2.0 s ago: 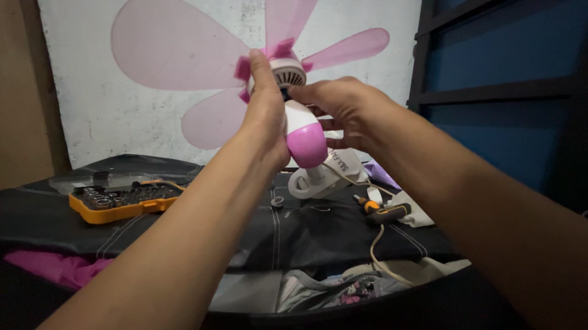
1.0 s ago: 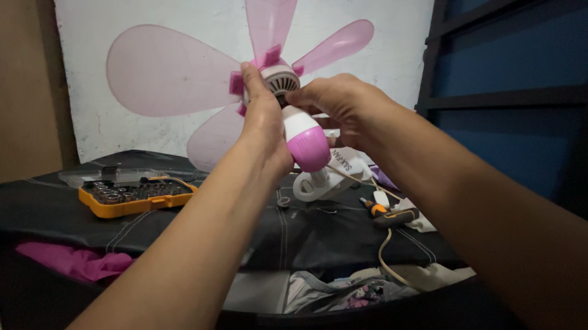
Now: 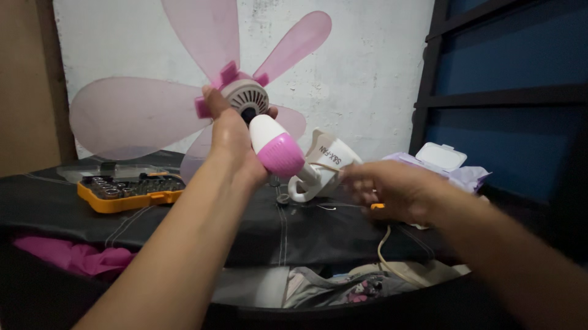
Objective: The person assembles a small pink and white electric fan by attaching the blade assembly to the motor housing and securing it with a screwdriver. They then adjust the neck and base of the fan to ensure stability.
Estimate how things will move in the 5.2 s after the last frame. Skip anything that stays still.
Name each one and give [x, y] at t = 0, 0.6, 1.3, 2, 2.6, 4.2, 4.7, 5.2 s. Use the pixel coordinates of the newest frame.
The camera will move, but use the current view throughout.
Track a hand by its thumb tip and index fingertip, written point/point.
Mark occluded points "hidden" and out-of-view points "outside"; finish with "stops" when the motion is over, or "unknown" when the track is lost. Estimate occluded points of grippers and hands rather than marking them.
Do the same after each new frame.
pink and white clip fan: [266, 135] [268, 131] [277, 109] [277, 80] [296, 54] hidden [329, 99] [328, 89]
left hand: [202, 89]/[261, 103] [198, 88]/[256, 100] [208, 64]/[262, 67] [195, 44]/[288, 55] [201, 29]/[272, 27] unknown
right hand: [345, 177]/[349, 186] [311, 172]/[310, 120] [277, 153]/[280, 90] [286, 124]/[265, 114] [297, 80]/[309, 33] unknown

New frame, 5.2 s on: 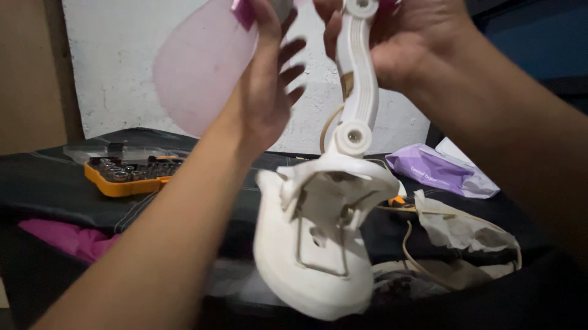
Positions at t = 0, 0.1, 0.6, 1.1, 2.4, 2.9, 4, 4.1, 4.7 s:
pink and white clip fan: [358, 64] [357, 63] [346, 71] [352, 54] [327, 68] [330, 73] [333, 87] [335, 86] [328, 77]
left hand: [253, 22]/[292, 15] [283, 63]/[296, 61] [194, 37]/[280, 58] outside [265, 13]/[266, 32] [278, 15]/[276, 38] [283, 22]/[285, 39] [281, 20]/[285, 37] [280, 12]/[286, 27]
right hand: outside outside outside/[321, 11] outside [323, 11]/[302, 38] [326, 19]/[306, 41] [326, 27]/[307, 49] [330, 24]/[310, 47] [332, 16]/[308, 25]

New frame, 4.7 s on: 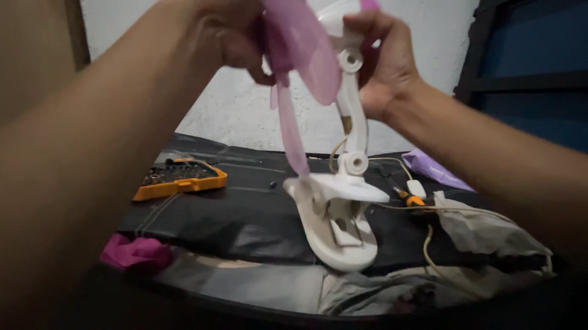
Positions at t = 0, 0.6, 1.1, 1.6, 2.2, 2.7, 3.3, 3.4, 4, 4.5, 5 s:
pink and white clip fan: [347, 78] [335, 68] [335, 77] [337, 77] [342, 75] [327, 79] [328, 82] [329, 81] [337, 82] [326, 77] [319, 69]
left hand: [297, 12]/[303, 28] [299, 6]/[305, 22] [286, 4]/[293, 20] outside/[293, 15] outside/[306, 11] [297, 8]/[290, 24] [290, 1]/[290, 27] [292, 2]/[292, 26] [310, 15]/[302, 28] [305, 16]/[304, 30] [293, 31]/[291, 48]
right hand: [352, 15]/[326, 25] [341, 9]/[338, 13] [370, 79]/[351, 75] [368, 210]/[367, 206] [372, 210]/[373, 207] [375, 181]/[371, 179] [379, 210]/[381, 205] [378, 214]/[383, 208] [405, 133]/[409, 133] [330, 14]/[326, 8] [302, 39]/[305, 32]

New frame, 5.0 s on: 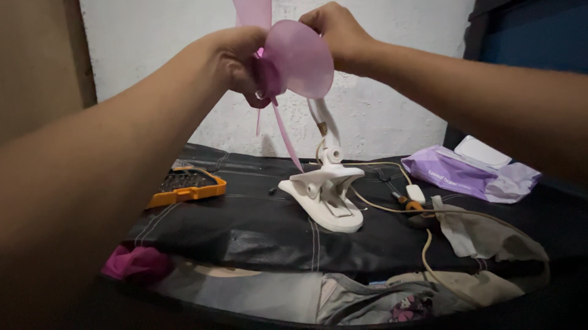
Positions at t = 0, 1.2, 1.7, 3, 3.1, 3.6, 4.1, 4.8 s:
pink and white clip fan: [311, 82] [350, 82] [353, 81] [335, 78] [336, 79] [343, 72] [350, 54] [367, 41]
left hand: [285, 48]/[284, 64] [317, 4]/[320, 21] [321, 6]/[325, 22] [260, 47]/[253, 55] [254, 72]/[256, 76] [353, 149]/[340, 140] [368, 65]/[346, 74] [366, 20]/[363, 34]
right hand: [293, 56]/[296, 49] [345, 20]/[344, 25] [335, 37]/[341, 20] [322, 48]/[316, 38] [322, 49]/[310, 40] [327, 38]/[323, 30] [355, 39]/[345, 32] [363, 27]/[355, 30]

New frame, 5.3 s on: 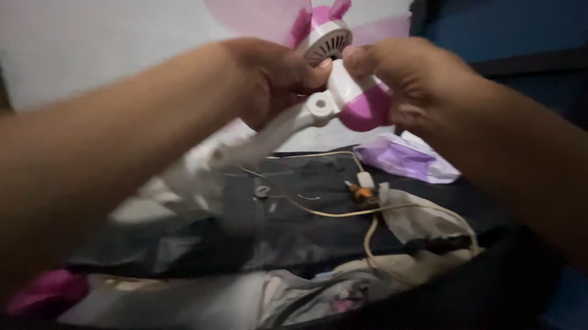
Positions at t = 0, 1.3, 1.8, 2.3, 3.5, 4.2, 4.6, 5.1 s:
pink and white clip fan: [340, 92] [299, 137] [308, 147] [310, 163] [313, 175] [308, 158] stops
orange and black screwdriver: [363, 194] [363, 194] [363, 194] [363, 194] [363, 194] [363, 194] [363, 194] [377, 198]
left hand: [334, 63]/[335, 83] [290, 121]/[289, 141] [296, 133]/[296, 143] [301, 148]/[304, 150] [307, 159]/[311, 160] [300, 144]/[303, 156] stops
right hand: [336, 58]/[309, 76] [307, 111]/[310, 125] [312, 123]/[306, 132] [313, 126]/[309, 142] [311, 148]/[306, 158] [316, 132]/[310, 146] [365, 178]/[367, 182] [376, 220]/[369, 210]

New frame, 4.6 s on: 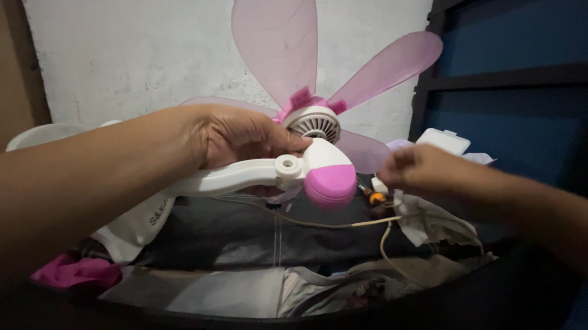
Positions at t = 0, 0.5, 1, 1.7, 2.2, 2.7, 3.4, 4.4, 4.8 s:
orange and black screwdriver: [378, 199] [384, 199] [425, 163] [493, 81] [406, 38] [376, 86] [383, 78] [360, 81] [357, 82]
crumpled white wipe: [432, 223] [432, 223] [455, 206] [464, 201] stops
right hand: [373, 179]/[375, 184] [383, 222]/[376, 212] [417, 150]/[423, 163] [486, 74]/[483, 79] [423, 74]/[400, 45] [409, 92]/[390, 69] [413, 80]/[402, 66] [388, 76]/[375, 67] [387, 79]/[375, 68]

